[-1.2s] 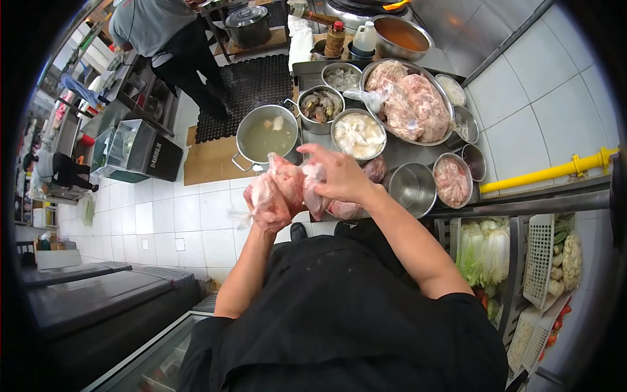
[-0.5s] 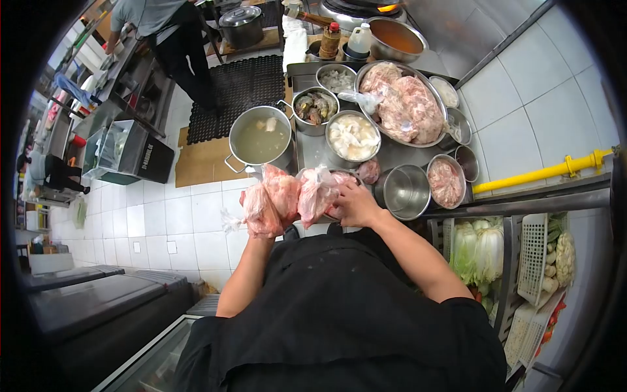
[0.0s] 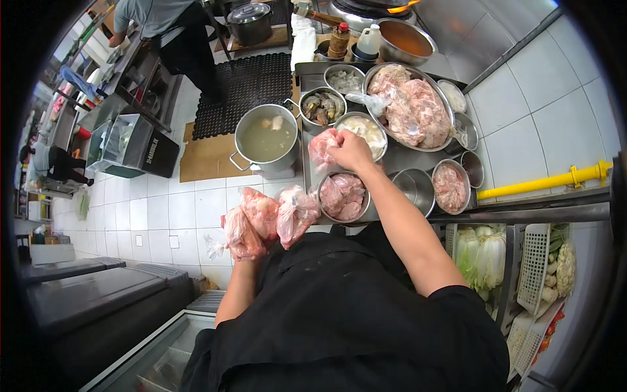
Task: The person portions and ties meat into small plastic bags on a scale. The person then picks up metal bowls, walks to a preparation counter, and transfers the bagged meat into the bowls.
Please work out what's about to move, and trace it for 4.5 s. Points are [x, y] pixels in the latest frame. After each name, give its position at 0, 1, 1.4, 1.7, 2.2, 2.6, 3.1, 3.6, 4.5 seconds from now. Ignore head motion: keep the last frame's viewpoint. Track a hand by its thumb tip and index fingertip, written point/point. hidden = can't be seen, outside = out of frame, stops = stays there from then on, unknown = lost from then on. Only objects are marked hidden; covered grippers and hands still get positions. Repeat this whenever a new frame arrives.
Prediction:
bunch of bagged raw meat: [267, 220] [269, 216] [270, 212] [261, 225] [273, 215] [280, 214] [305, 213] [397, 193] [412, 185]
bag of pink meat: [343, 196] [418, 192] [412, 195] [412, 195] [412, 195] hidden hidden hidden hidden
bag of pink meat: hidden [347, 196] [340, 195] [337, 197] [414, 173] [405, 187] [405, 197] hidden hidden
left hand: [261, 218]/[261, 199] [278, 214]/[268, 194] [263, 213]/[262, 192] [278, 224]/[263, 203] [286, 215]/[273, 195] [272, 207]/[276, 195] [262, 197]/[291, 191] [356, 157]/[386, 176] [400, 196]/[409, 171]
right hand: [334, 148]/[340, 143] [422, 189]/[429, 180] [348, 205]/[340, 189] [340, 200]/[336, 185] [422, 191]/[422, 181] [412, 197]/[410, 181] [403, 176]/[401, 174] [431, 206]/[434, 186] [410, 189]/[417, 172]

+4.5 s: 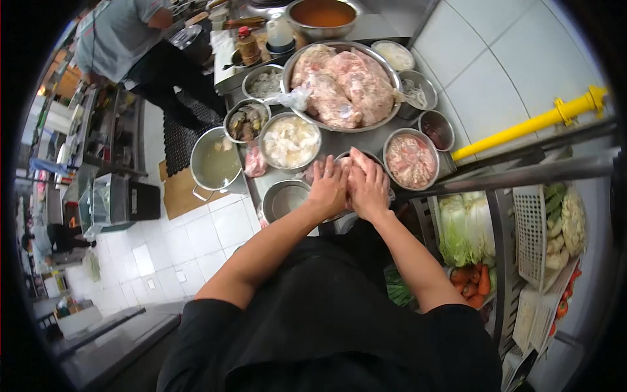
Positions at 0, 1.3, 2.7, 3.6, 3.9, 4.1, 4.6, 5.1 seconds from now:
bunch of bagged raw meat: [355, 176] [354, 176] [359, 174] [355, 176] [355, 176] [355, 176] [359, 171] [377, 168]
small bag of pink meat: [255, 161] [267, 175] hidden hidden hidden hidden hidden hidden
slim bag of pink meat: [263, 217] [263, 217] hidden [265, 225] [237, 205] [279, 201] [344, 184] [340, 175]
left hand: [346, 190]/[349, 161] [269, 185]/[263, 161] [345, 187]/[351, 175] [260, 215]/[257, 209] [225, 201]/[225, 204] [263, 191]/[260, 194] [349, 201]/[333, 171] [330, 172]/[324, 171]
right hand: [352, 181]/[355, 160] [310, 176]/[319, 169] [372, 182]/[383, 174] [369, 189]/[373, 178] [353, 202]/[355, 191] [305, 221]/[309, 188] [363, 161]/[368, 148] [391, 157]/[392, 143]

